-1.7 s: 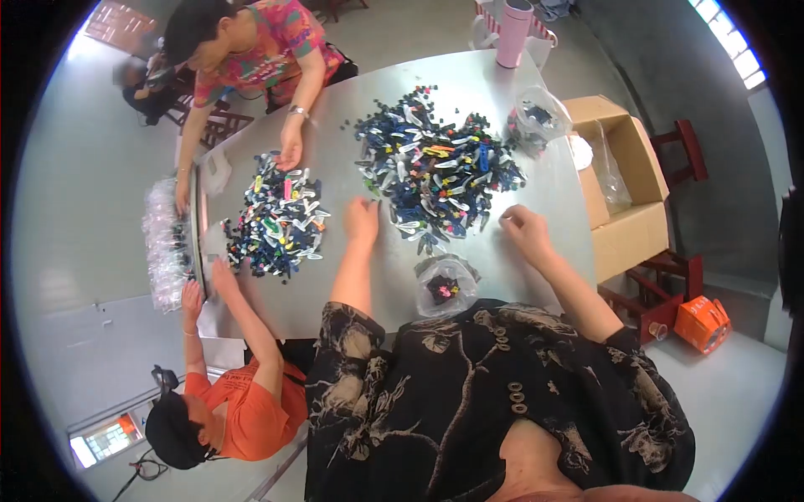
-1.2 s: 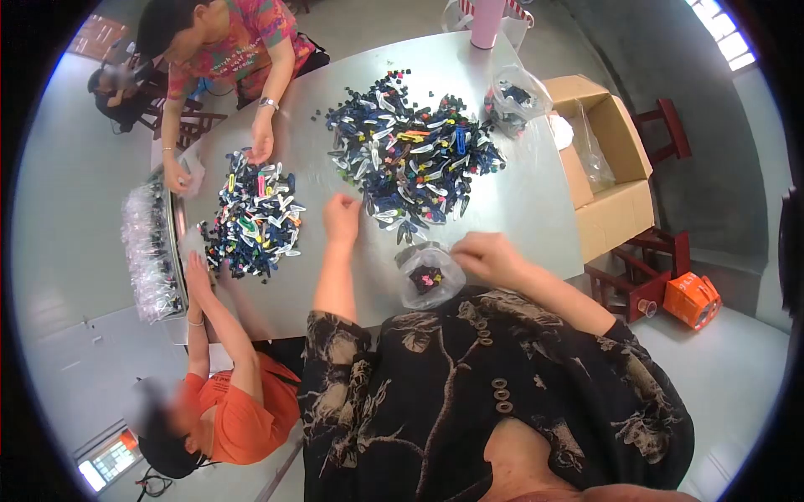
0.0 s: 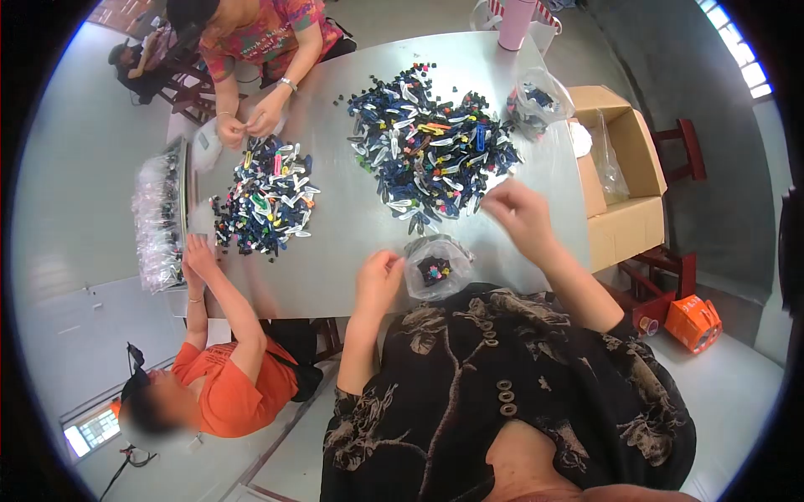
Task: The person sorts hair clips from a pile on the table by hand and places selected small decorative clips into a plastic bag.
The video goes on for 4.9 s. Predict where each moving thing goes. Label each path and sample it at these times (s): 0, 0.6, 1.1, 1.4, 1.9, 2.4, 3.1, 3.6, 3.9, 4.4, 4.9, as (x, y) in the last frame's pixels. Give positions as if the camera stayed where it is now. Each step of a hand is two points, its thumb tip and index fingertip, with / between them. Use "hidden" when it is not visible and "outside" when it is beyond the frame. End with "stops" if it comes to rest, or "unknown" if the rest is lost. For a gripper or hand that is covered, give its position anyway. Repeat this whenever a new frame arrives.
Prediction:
small teal flower clip: hidden (503, 182) (443, 266) (440, 276) hidden hidden hidden hidden hidden hidden hidden
left hand: (400, 262)/(395, 259) (400, 271)/(394, 267) (399, 264)/(394, 261) (380, 208)/(374, 201) (385, 182)/(383, 174) (441, 276)/(433, 263) (427, 282)/(422, 274) (403, 275)/(399, 268) (401, 242)/(397, 238) (434, 198)/(434, 197) (425, 236)/(416, 233)
right hand: (486, 204)/(487, 201) (504, 189)/(506, 178) (451, 275)/(442, 259) (501, 224)/(502, 218) (521, 241)/(522, 236) (491, 220)/(493, 218) (449, 180)/(446, 173) (451, 206)/(449, 199) (465, 227)/(464, 219) (464, 202)/(466, 196) (477, 196)/(478, 190)

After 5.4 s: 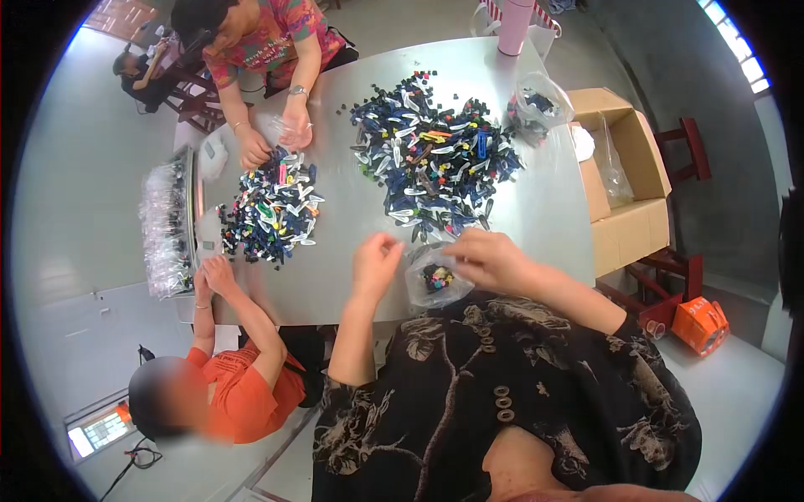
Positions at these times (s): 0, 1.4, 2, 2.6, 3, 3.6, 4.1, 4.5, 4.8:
left hand: (400, 246)/(394, 244) (420, 266)/(413, 258) (393, 277)/(393, 278) (402, 278)/(399, 276) (397, 277)/(396, 277) (403, 274)/(402, 272) (401, 274)/(401, 273) (397, 276)/(397, 275) (408, 255)/(406, 255)
right hand: (457, 266)/(449, 255) (504, 238)/(506, 233) (490, 214)/(490, 209) (450, 225)/(450, 217) (457, 202)/(458, 199) (469, 197)/(471, 177) (447, 256)/(442, 248) (469, 236)/(468, 232) (464, 232)/(462, 226)

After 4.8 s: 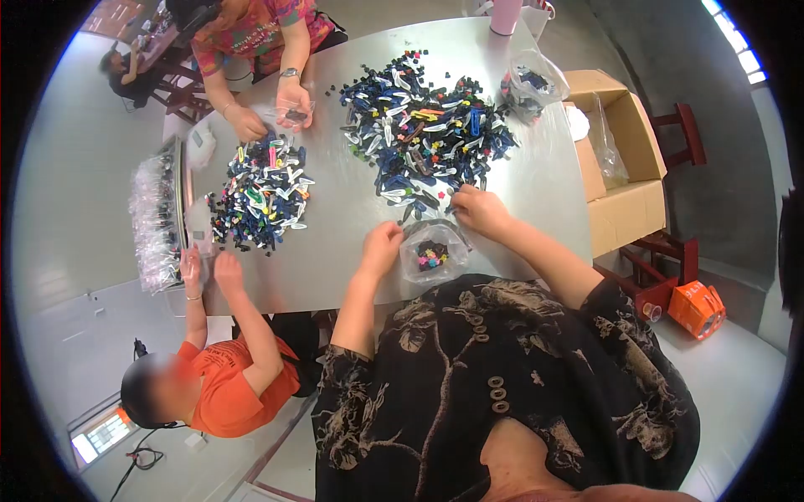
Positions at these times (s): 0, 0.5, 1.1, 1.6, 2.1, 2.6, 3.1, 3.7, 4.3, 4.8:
pile of assorted hair clips: (426, 136) (426, 136) (426, 136) (426, 136) (426, 136) (426, 136) (426, 136) (426, 136) (422, 126) (413, 122)
small pink flower clip: (441, 196) (441, 196) (441, 196) (441, 196) (440, 193) (430, 261) (430, 261) hidden hidden hidden
left hand: (401, 236)/(399, 235) (404, 225)/(399, 223) (428, 248)/(414, 234) (415, 256)/(409, 254) (409, 255)/(405, 254) (384, 258)/(372, 255) (389, 262)/(369, 254) (385, 252)/(367, 247) (423, 207)/(394, 169) (414, 184)/(380, 151)
right hand: (458, 211)/(456, 205) (448, 229)/(444, 220) (454, 205)/(452, 199) (463, 206)/(464, 197) (443, 198)/(440, 192) (434, 224)/(431, 219) (429, 184)/(426, 179) (465, 202)/(464, 191) (447, 192)/(442, 160) (414, 59)/(417, 45)

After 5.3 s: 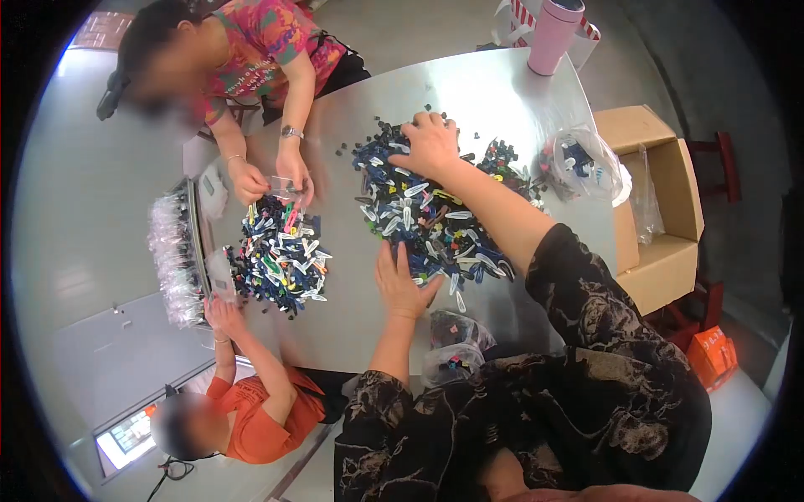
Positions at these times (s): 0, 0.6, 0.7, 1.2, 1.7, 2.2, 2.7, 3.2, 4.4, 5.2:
pile of assorted hair clips: (437, 207) (446, 205) (450, 204) (445, 210) (450, 214) (451, 215) (458, 208) (456, 204) (455, 202) (447, 206)
left hand: (440, 275)/(400, 242) (429, 268)/(393, 240) (424, 261)/(390, 234) (418, 241)/(396, 212) (412, 136)/(382, 119) (457, 169)/(457, 153) (455, 273)/(452, 242) (432, 234)/(433, 202) (431, 361)/(442, 343) (431, 361)/(420, 332)
right hand: (396, 155)/(407, 129) (447, 239)/(441, 225) (455, 253)/(450, 240) (475, 212)/(484, 180) (479, 162)/(484, 142) (469, 167)/(466, 152) (482, 267)/(472, 245) (455, 240)/(454, 215) (438, 269)/(419, 263) (480, 256)/(488, 221)

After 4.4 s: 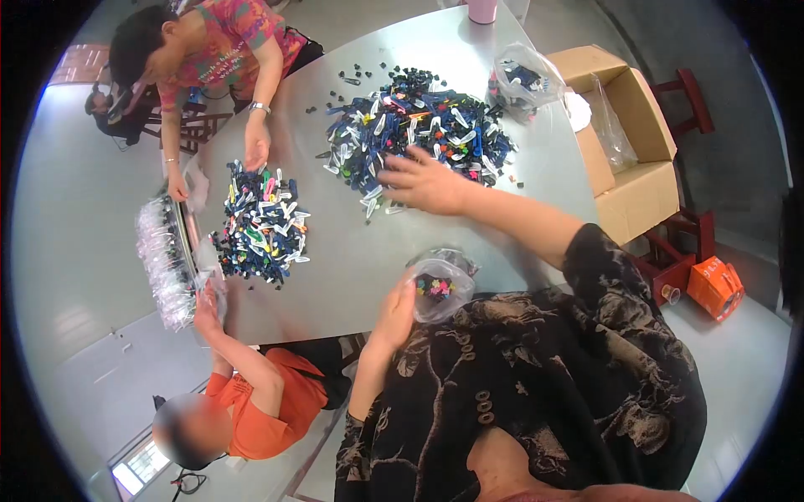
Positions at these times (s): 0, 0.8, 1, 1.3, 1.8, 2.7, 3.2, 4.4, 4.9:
pile of assorted hair clips: (417, 138) (410, 144) (408, 140) (405, 142) (405, 142) (411, 145) (421, 144) (429, 149) (428, 144)
left hand: (412, 283)/(423, 268) (414, 288)/(399, 260) (408, 289)/(388, 261) (372, 275)/(355, 257) (385, 199)/(374, 187) (322, 124)/(307, 113) (358, 104)/(367, 91) (455, 86)/(444, 77) (468, 155)/(478, 149)
right hand: (409, 197)/(388, 192) (448, 181)/(448, 142) (433, 164)/(430, 135) (392, 155)/(388, 138) outside (414, 456)/(398, 352) (423, 228)/(441, 220) (711, 351)/(634, 329) (690, 454)/(632, 427)

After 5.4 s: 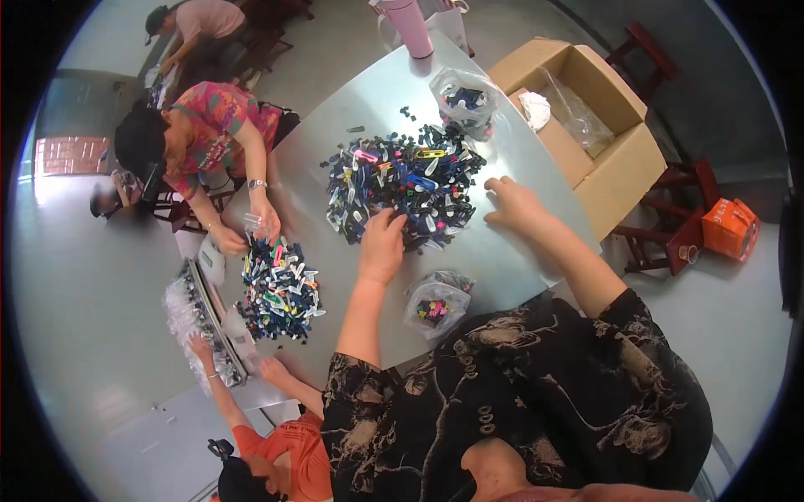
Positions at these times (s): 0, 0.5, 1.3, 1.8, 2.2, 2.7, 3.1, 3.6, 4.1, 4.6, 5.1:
pile of assorted hair clips: (402, 186) (401, 191) (381, 192) (380, 197) (387, 200) (387, 204) (384, 198) (384, 201) (391, 206) stops
left hand: (399, 236)/(405, 217) (381, 281)/(361, 267) (374, 313)/(340, 318) stops
right hand: (490, 208)/(490, 193) (478, 167)/(472, 153) (386, 203)/(378, 194) (416, 227)/(405, 223) (439, 205)/(435, 205) (418, 205)/(413, 201) (395, 236)/(391, 227) (412, 223)/(407, 217) (426, 166)/(423, 155) (468, 105)/(460, 106) (477, 78)/(477, 73)

